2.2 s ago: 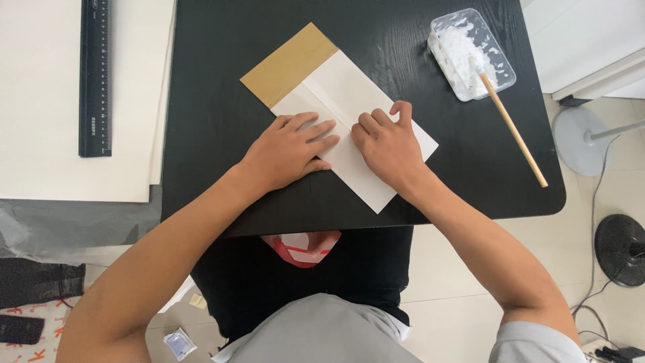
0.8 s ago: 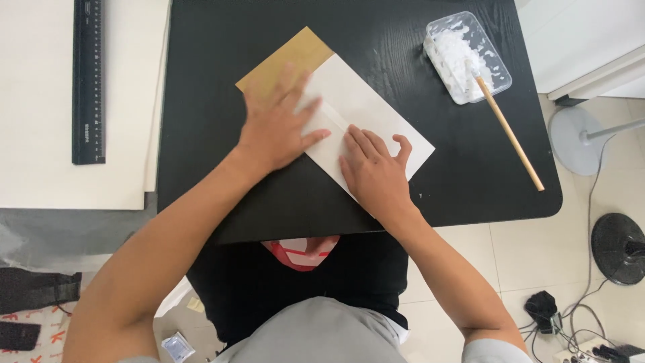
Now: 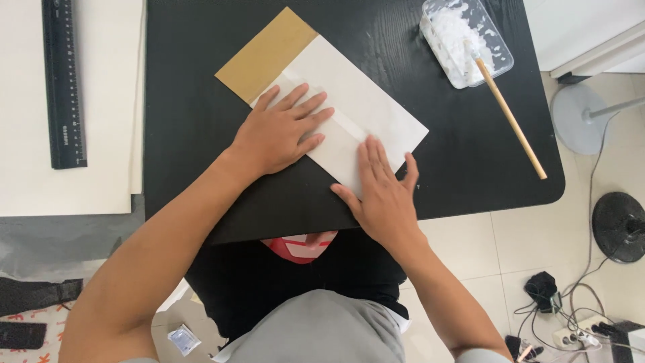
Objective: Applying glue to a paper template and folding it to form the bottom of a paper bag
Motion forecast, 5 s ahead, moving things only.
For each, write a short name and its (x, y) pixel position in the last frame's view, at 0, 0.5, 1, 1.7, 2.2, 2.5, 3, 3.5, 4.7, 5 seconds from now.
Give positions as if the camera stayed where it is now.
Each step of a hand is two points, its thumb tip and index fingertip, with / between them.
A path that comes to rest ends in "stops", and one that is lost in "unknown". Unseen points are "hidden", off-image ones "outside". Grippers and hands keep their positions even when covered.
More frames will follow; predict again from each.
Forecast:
white paper bag wrapped around brown cardboard template: (321, 102) (321, 102) (313, 104) (305, 98) (310, 101) (307, 106) stops
left hand: (322, 137)/(330, 115) (323, 137)/(323, 112) (301, 120)/(295, 91) (293, 105)/(271, 64) (291, 104)/(276, 78) (294, 113)/(303, 112) (290, 112)/(299, 94) (285, 108)/(301, 99) (298, 98)/(293, 67) (300, 98)/(291, 66)
right hand: (329, 186)/(360, 148) (377, 213)/(390, 185) (377, 166)/(372, 154) (399, 156)/(372, 153) (404, 177)/(366, 180) (379, 174)/(360, 181) (329, 139)/(317, 124) (330, 98)/(312, 84) (314, 99)/(306, 71) (313, 100)/(305, 73)

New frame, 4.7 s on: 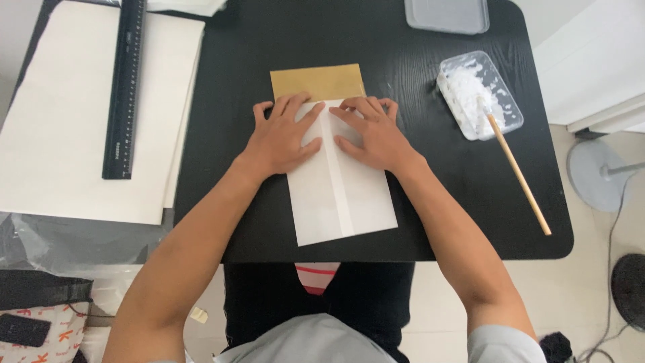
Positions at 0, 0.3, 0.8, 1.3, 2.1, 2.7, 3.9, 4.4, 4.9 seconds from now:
white paper bag wrapped around brown cardboard template: (331, 148) (331, 149) (331, 148) (331, 148) (329, 146) (329, 146) (325, 119) stops
left hand: (322, 137)/(320, 110) (324, 138)/(319, 108) (312, 130)/(319, 110) (313, 130)/(319, 112) (315, 161)/(325, 167) (316, 163)/(322, 170) (310, 140)/(326, 135) stops
right hand: (336, 139)/(332, 114) (336, 140)/(331, 116) (328, 146)/(330, 115) (324, 161)/(329, 116) (341, 129)/(330, 115) (337, 134)/(328, 112) (325, 162)/(326, 115) (324, 186)/(320, 121) (329, 202)/(322, 124)

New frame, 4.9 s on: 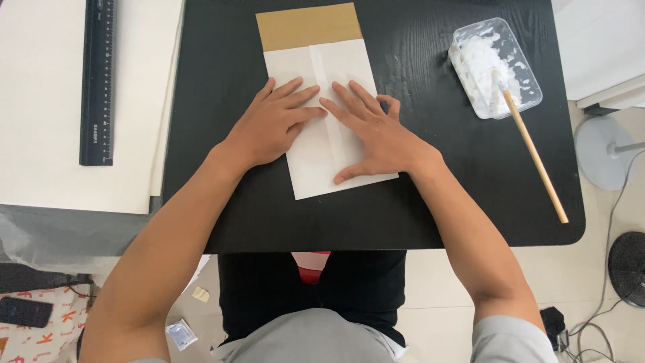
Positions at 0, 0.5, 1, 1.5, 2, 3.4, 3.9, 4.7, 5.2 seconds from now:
white paper bag wrapped around brown cardboard template: (326, 96) (326, 113) (327, 117) (326, 123) (325, 121) (335, 114) (336, 114) (342, 126) (340, 128)
left hand: (305, 119)/(324, 114) (304, 131)/(325, 133) (317, 123)/(330, 101) (326, 121)/(329, 106) (315, 113)/(310, 85) (310, 172)/(309, 115) (309, 228)/(320, 167) (309, 227)/(317, 169) (315, 234)/(313, 172)
right hand: (330, 189)/(321, 102) (333, 135)/(329, 111) (350, 124)/(339, 77) (347, 128)/(338, 76) (342, 128)/(334, 101) (352, 119)/(345, 93) (353, 118)/(348, 90) (389, 190)/(413, 121) (382, 251)/(388, 218)

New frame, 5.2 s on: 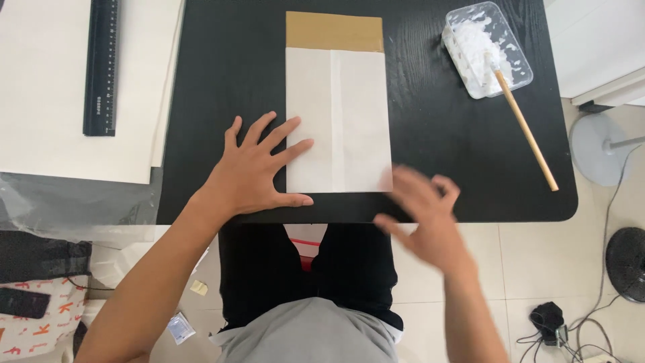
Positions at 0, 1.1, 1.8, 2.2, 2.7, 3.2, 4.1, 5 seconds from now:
left hand: (313, 204)/(311, 147) (325, 112)/(325, 109) (303, 118)/(323, 110) (322, 132)/(324, 115) (319, 140)/(320, 114) (320, 142)/(320, 116) (320, 155)/(321, 116) (320, 159)/(322, 118)
right hand: (378, 223)/(383, 189) (335, 224)/(363, 186) (323, 215)/(349, 179) (323, 197)/(349, 163) (323, 187)/(348, 159) (375, 152)/(381, 132) (358, 177)/(361, 180) (356, 173)/(371, 190)

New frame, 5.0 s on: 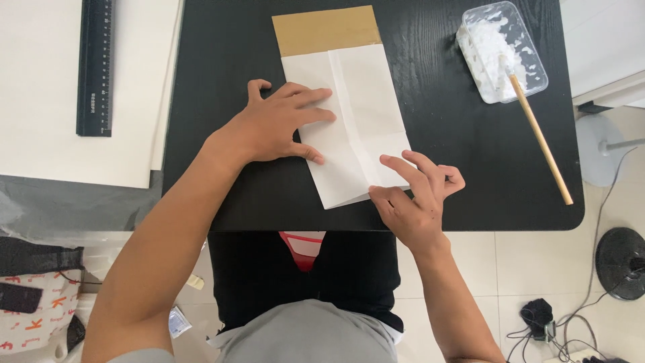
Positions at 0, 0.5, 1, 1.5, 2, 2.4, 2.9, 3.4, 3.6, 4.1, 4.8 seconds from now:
white paper bag wrapped around brown cardboard template: (345, 102) (345, 102) (346, 102) (342, 102) (341, 102) (342, 100) (343, 99) (342, 91) (342, 82) stops
left hand: (329, 166)/(331, 122) (332, 155)/(330, 121) (332, 153)/(330, 122) (330, 143)/(328, 123) (325, 133)/(325, 120) (321, 126)/(324, 125) (323, 129)/(318, 136) (321, 124)/(309, 137) (311, 111)/(302, 121) (315, 113)/(306, 123) (307, 108)/(301, 113)
right hand: (367, 182)/(382, 200) (354, 232)/(353, 216) (333, 221)/(349, 188) (328, 210)/(350, 176) (384, 180)/(377, 175) (391, 137)/(380, 100) (391, 134)/(371, 104) (389, 122)/(379, 94) (386, 117)/(379, 93) (392, 119)/(386, 112) (391, 112)/(391, 107)

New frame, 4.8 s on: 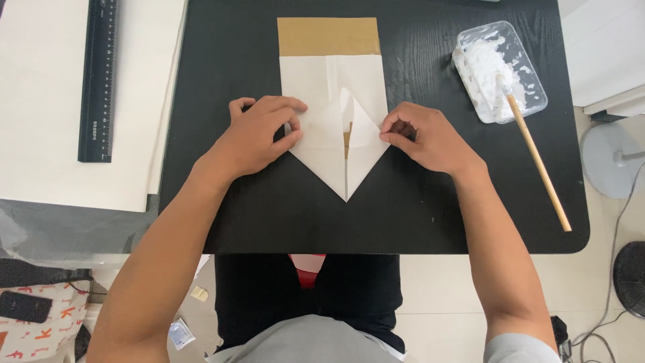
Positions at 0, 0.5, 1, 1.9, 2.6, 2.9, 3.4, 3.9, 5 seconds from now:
left hand: (300, 133)/(294, 137) (300, 133)/(295, 138) (298, 134)/(293, 139) (300, 135)/(295, 138) (301, 133)/(294, 138) (302, 134)/(295, 138) (295, 134)/(290, 143) (297, 138)/(292, 140) (299, 180)/(309, 176)
right hand: (384, 136)/(384, 131) (385, 139)/(382, 135) (385, 168)/(381, 156) (367, 201)/(353, 206) (376, 135)/(373, 104) (364, 122)/(360, 92) (338, 90)/(344, 68) (372, 133)/(368, 115) (374, 133)/(372, 116)

